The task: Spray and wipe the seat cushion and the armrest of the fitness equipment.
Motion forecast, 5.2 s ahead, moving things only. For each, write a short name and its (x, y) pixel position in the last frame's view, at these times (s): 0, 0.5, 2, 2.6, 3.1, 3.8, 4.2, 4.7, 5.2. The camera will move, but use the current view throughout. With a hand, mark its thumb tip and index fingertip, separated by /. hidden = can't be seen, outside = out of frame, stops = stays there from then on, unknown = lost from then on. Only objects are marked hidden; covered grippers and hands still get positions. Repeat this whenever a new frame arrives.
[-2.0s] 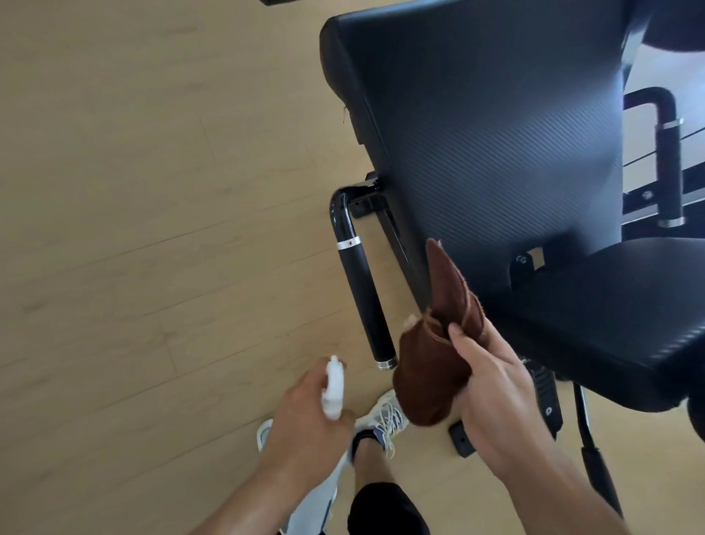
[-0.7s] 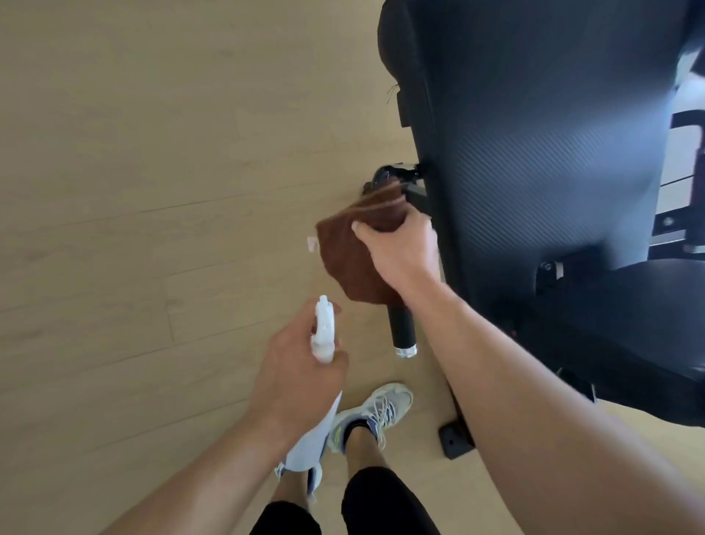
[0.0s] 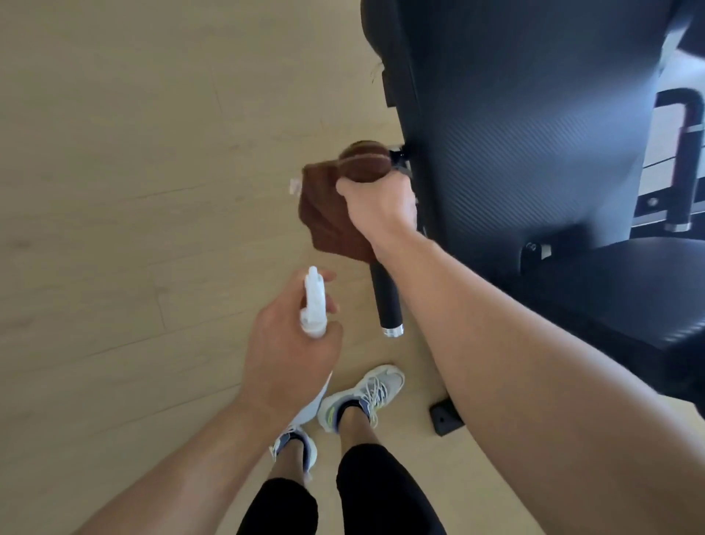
white spray bottle: (310, 359) (440, 390) outside (699, 219) (702, 154) (632, 170) (626, 177) stops
brown cloth: (339, 204) (403, 418) outside outside outside outside (695, 135) (662, 155) (666, 188)
left hand: (326, 326)/(336, 288) (461, 259)/(527, 169) outside outside outside (682, 147)/(640, 137) (671, 153)/(633, 145) stops
right hand: (341, 181)/(358, 185) (394, 388)/(402, 395) outside outside outside outside outside (661, 148)/(673, 147) (657, 178)/(672, 178)

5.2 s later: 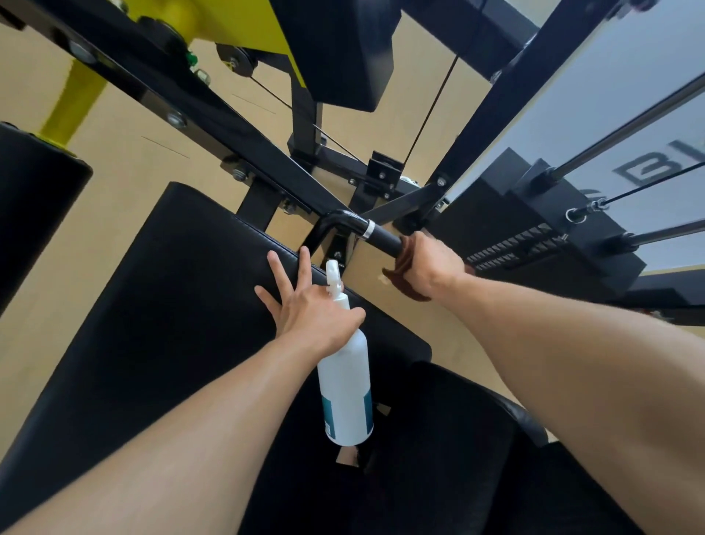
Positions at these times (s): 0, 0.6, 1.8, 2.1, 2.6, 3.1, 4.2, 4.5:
white spray bottle: (344, 364) (344, 363) outside outside outside outside outside outside
brown cloth: (405, 268) (402, 268) (593, 503) outside hidden outside (434, 498) outside
left hand: (358, 310)/(341, 292) (359, 309)/(339, 292) outside outside outside outside outside outside
right hand: (391, 267)/(403, 251) (389, 261)/(398, 247) (636, 534)/(600, 495) outside unknown

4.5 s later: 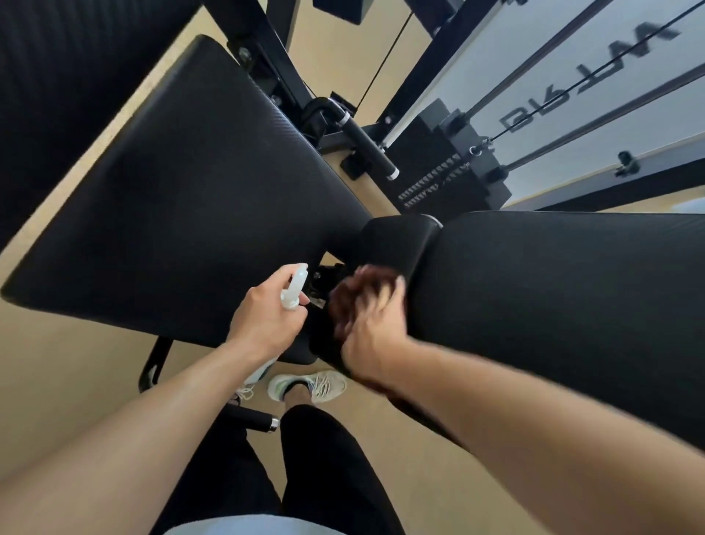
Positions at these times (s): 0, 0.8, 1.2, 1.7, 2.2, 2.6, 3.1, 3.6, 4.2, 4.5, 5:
white spray bottle: (278, 325) (297, 332) (282, 350) (276, 356) (424, 415) (502, 472) (588, 414) (404, 380) (440, 348) (418, 405) (464, 374)
brown cloth: (362, 300) (401, 250) (352, 336) (395, 240) outside outside outside (539, 335) (694, 279) (494, 274) (606, 270)
left hand: (294, 308)/(308, 267) (311, 318)/(333, 280) (302, 333)/(320, 295) (295, 338)/(316, 294) (500, 385)/(527, 346) (594, 423)/(607, 413) outside (468, 331)/(480, 302) (513, 305)/(526, 271) (463, 354)/(486, 315) (520, 321)/(547, 270)
right hand: (349, 323)/(351, 284) (399, 254)/(418, 220) (335, 344)/(354, 304) (368, 253)/(403, 223) outside outside outside (506, 321)/(532, 267) outside (504, 225)/(511, 228) (653, 230)/(630, 214)

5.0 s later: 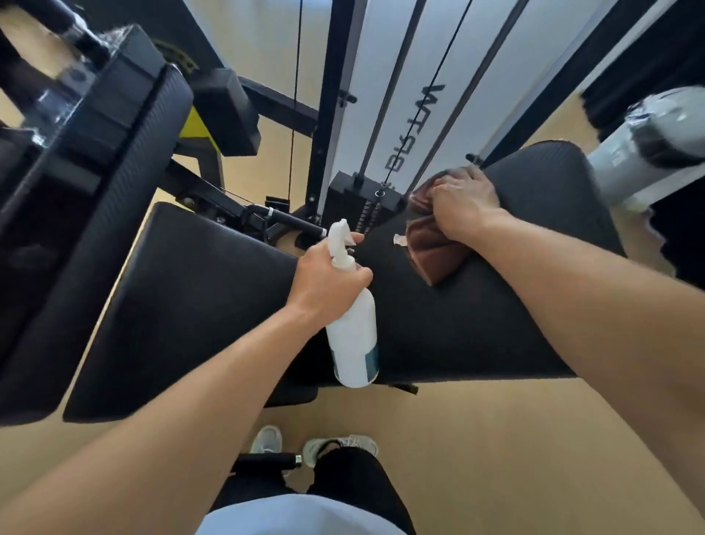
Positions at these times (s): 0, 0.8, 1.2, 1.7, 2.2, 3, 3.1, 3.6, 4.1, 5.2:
white spray bottle: (350, 315) (407, 447) (412, 455) (365, 410) (276, 396) (296, 388) (310, 382) (443, 326) (426, 306) (287, 383)
brown cloth: (437, 232) (672, 275) (692, 282) (561, 308) (366, 322) (367, 334) (386, 334) (555, 331) (535, 245) (371, 282)
left hand: (362, 274)/(365, 243) (472, 408)/(479, 399) (484, 431)/(502, 420) (427, 376)/(443, 364) (308, 348)/(315, 337) (327, 342)/(332, 331) (345, 336)/(351, 326) (502, 284)/(522, 265) (479, 268)/(482, 257) (303, 349)/(311, 326)
right hand: (439, 200)/(433, 196) (697, 210)/(679, 229) outside (495, 355)/(508, 280) (345, 361)/(341, 334) (347, 368)/(343, 346) (365, 370)/(363, 343) (580, 283)/(605, 248) (568, 151)/(579, 157) (350, 256)/(357, 250)

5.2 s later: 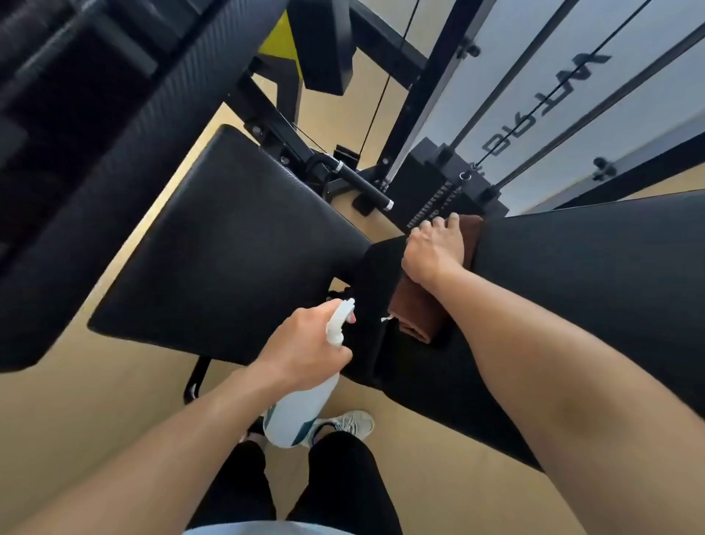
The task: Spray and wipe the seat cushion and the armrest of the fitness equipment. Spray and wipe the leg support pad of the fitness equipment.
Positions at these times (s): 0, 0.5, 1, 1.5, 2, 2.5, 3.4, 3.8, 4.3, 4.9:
white spray bottle: (307, 384) (294, 393) (375, 420) (499, 468) (425, 527) outside outside outside outside outside
brown cloth: (430, 285) (388, 348) (541, 406) outside outside outside outside (60, 361) (91, 358) (24, 336)
left hand: (336, 349)/(352, 325) (331, 352)/(347, 325) (440, 388)/(465, 359) (569, 434)/(613, 402) (487, 486)/(515, 462) (289, 530)/(281, 497) outside outside outside outside/(5, 258)
right hand: (416, 248)/(424, 243) (356, 359)/(365, 322) (492, 440)/(503, 400) outside outside outside outside (58, 366)/(89, 342) (88, 360)/(114, 353) (25, 345)/(39, 328)

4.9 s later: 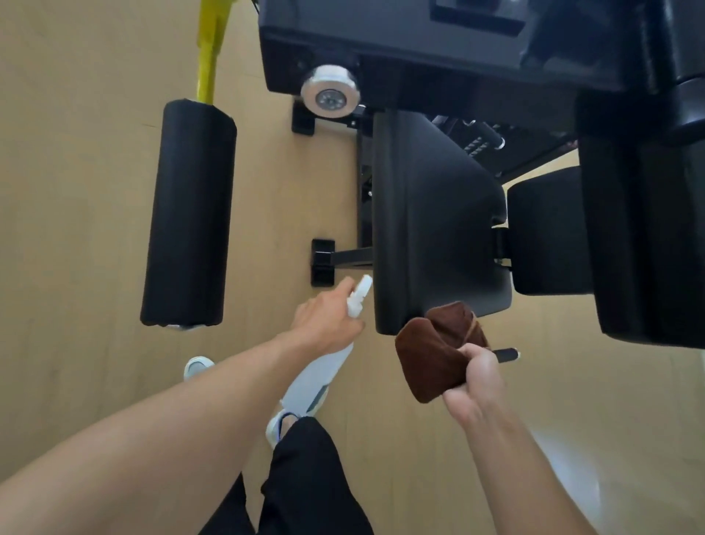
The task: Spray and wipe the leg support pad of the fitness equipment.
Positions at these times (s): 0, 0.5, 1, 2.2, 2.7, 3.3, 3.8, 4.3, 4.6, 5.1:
white spray bottle: (324, 359) (313, 296) (282, 291) (245, 248) (260, 288) (249, 318) (151, 385) (57, 368) (98, 304) (74, 272)
brown cloth: (436, 350) (442, 301) (387, 202) (387, 227) (379, 237) (373, 182) (334, 322) (224, 299) (242, 272) (214, 249)
left hand: (356, 316)/(354, 298) (343, 260)/(344, 247) (308, 256)/(309, 244) (269, 220)/(271, 196) (278, 261)/(283, 236) (284, 283)/(288, 261) (172, 331)/(174, 305) (82, 313)/(82, 295) (121, 252)/(120, 230) (118, 240)/(122, 229)
right hand: (453, 354)/(445, 339) (436, 305)/(453, 274) (361, 206)/(367, 173) (364, 209)/(368, 175) (367, 253)/(371, 218) (363, 200)/(362, 168) (353, 312)/(333, 301) (245, 276)/(236, 260) (258, 251)/(253, 234) (251, 242)/(236, 234)

